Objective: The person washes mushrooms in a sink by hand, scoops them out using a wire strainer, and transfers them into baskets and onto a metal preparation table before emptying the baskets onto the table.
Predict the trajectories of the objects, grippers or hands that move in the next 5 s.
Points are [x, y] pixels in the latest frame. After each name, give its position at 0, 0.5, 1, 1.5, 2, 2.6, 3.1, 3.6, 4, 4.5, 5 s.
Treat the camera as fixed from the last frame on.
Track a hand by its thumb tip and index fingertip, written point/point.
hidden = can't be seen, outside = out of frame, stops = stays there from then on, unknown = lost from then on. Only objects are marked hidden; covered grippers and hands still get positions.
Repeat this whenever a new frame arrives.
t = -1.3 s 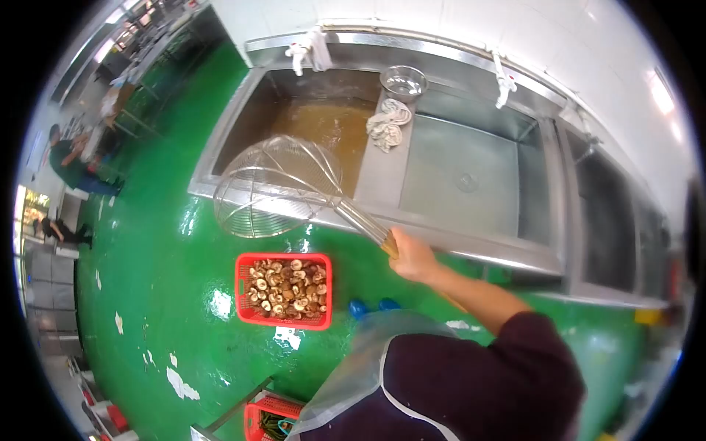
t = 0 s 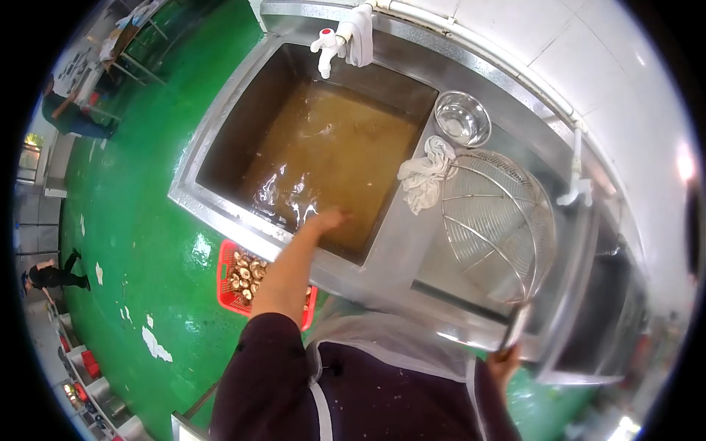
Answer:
wire strainer with wooden handle: [499, 237] [433, 207] [372, 196] [520, 248] [497, 234] hidden hidden hidden hidden hidden hidden
red perforated plastic basket: [252, 282] [252, 282] [252, 282] [252, 282] [252, 282] [252, 282] [252, 282] [273, 310] [280, 386] outside outside
batch of washed brown mushrooms: [249, 278] [249, 278] [249, 278] [249, 278] [249, 278] [249, 278] [249, 278] [275, 307] [287, 374] outside outside
left hand: [348, 215]/[344, 208] [300, 254]/[291, 234] [282, 355]/[281, 357] [263, 239]/[246, 227] [279, 272]/[262, 259] [302, 382]/[302, 380] [274, 332]/[271, 334] [277, 329]/[277, 329] [299, 404]/[301, 402] outside outside
right hand: [493, 354]/[506, 345] [473, 327]/[488, 312] [461, 307]/[470, 287] [495, 350]/[508, 341] [507, 299]/[510, 290] [295, 344]/[288, 338] [292, 271]/[289, 258] [284, 268]/[282, 262] [281, 326]/[274, 319] outside outside

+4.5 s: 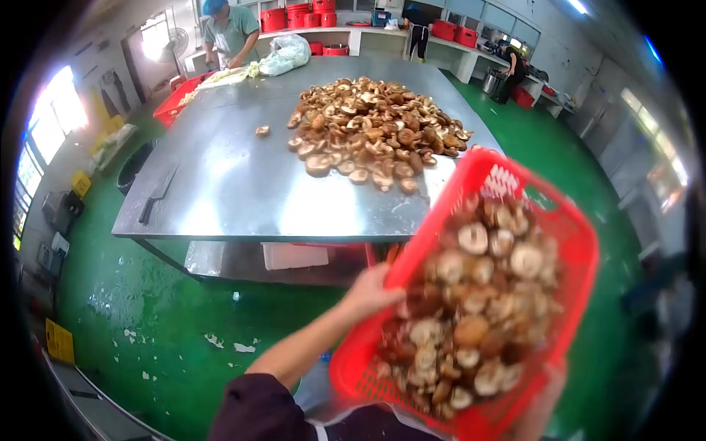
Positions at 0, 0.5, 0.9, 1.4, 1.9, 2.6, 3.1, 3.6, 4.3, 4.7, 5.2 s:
red perforated plastic basket: [469, 300] [301, 172] [290, 104] [291, 72] [331, 80] [314, 107] [341, 72] [281, 56] [184, 137] [196, 145] [198, 146]
batch of washed brown mushrooms: [469, 306] [295, 142] [304, 76] [321, 57] [339, 71] [338, 194] [294, 178] stops
single brown mushroom: [263, 131] [263, 131] [263, 131] [263, 131] [263, 131] [263, 131] [198, 223] hidden hidden hidden hidden
black-handled cleaver: [158, 194] [158, 194] [158, 194] [158, 194] [158, 194] [158, 194] [158, 194] [158, 194] [139, 203] [147, 211] [147, 211]
left hand: [405, 296]/[404, 285] [227, 103]/[236, 94] [276, 28]/[277, 26] [314, 30]/[311, 28] [362, 41]/[359, 41] [298, 163]/[272, 155] [212, 192]/[192, 193] [193, 181]/[188, 172] [130, 218]/[128, 213] [141, 249]/[128, 248] [273, 401]/[277, 407]
right hand: [545, 367]/[550, 351] [388, 171]/[387, 168] [353, 103]/[342, 104] [344, 69]/[342, 71] [370, 44]/[366, 46] [358, 79]/[354, 77] [378, 64]/[377, 61] [304, 18]/[307, 16] [192, 119]/[187, 119] [205, 120]/[197, 119] [228, 192]/[217, 192]

